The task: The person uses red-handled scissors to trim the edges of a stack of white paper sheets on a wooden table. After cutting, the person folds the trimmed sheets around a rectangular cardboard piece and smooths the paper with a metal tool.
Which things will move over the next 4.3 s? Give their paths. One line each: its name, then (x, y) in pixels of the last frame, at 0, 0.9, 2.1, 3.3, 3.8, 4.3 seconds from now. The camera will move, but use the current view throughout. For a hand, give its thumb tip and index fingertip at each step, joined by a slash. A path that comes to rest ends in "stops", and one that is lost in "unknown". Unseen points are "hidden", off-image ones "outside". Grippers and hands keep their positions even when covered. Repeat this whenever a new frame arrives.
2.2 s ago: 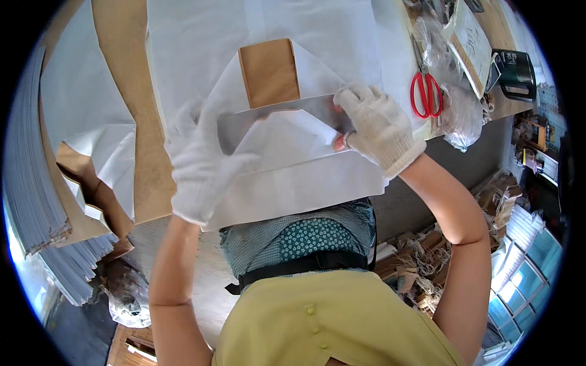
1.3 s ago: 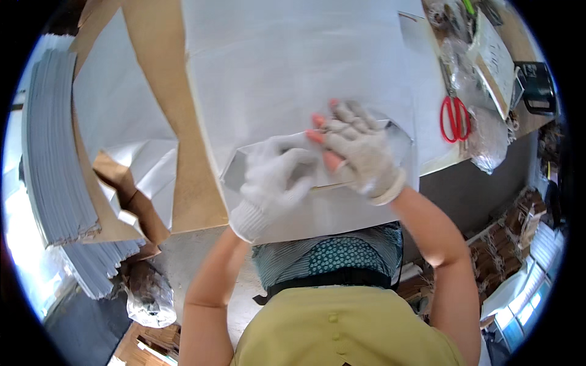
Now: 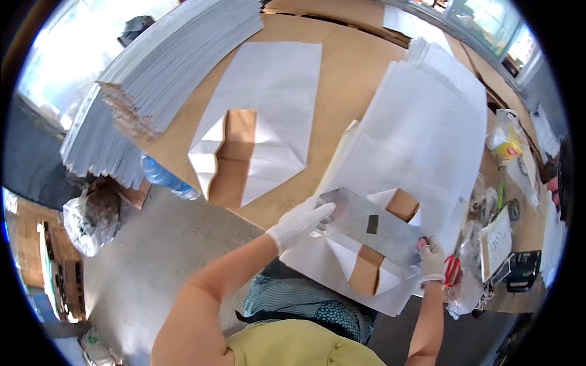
flat metal template plate: (373, 226) (421, 188) stops
white paper bag with brown lining: (398, 183) (268, 105) (291, 107) stops
white paper bag with brown lining: hidden (391, 190) (386, 206) (386, 199) (393, 185) (391, 188)
left hand: (329, 206)/(325, 210) (186, 106)/(185, 113) (333, 199)/(321, 210) (362, 208)/(362, 195) (357, 237)/(369, 224) (355, 236)/(364, 231)
right hand: (423, 242)/(422, 242) (457, 244)/(464, 234) (447, 257)/(442, 254) (410, 235)/(425, 217) (432, 241)/(443, 235) (422, 258)/(428, 252)

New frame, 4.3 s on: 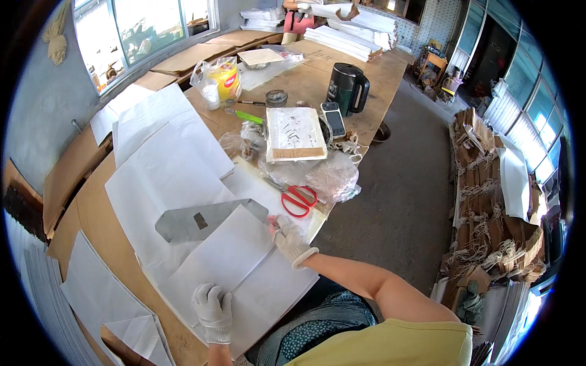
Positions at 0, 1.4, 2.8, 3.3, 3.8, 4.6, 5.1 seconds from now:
white paper bag with brown lining: (206, 238) (195, 240) (212, 252) (210, 259) (208, 260) (213, 266) (209, 261)
left hand: (227, 296)/(220, 291) (204, 278)/(196, 259) (229, 253)/(233, 252) (223, 248)/(219, 248) (181, 299)/(185, 285) (200, 294)/(185, 281) (217, 267)/(193, 255)
right hand: (273, 230)/(271, 221) (258, 221)/(255, 214) (278, 265)/(264, 249) (275, 287)/(254, 270) (232, 265)/(214, 244) (250, 268)/(237, 263) (281, 319)/(259, 321)

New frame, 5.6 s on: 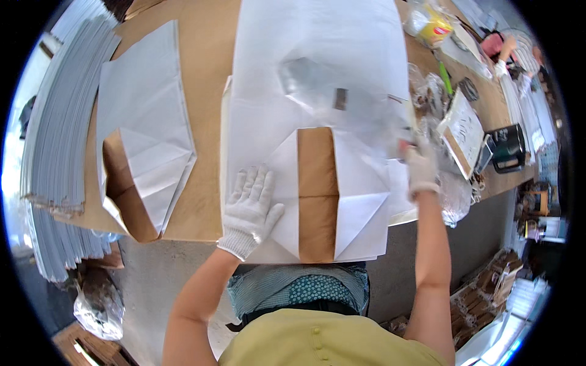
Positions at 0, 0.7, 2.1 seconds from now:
flat metal template plate: (342, 101) (307, 197) (334, 184)
white paper bag with brown lining: (313, 128) (300, 154) (313, 116)
left hand: (278, 207)/(266, 173) (244, 221)/(242, 209) (274, 180)/(275, 175)
right hand: (400, 148)/(406, 137) (380, 188)/(382, 174) (349, 205)/(347, 159)

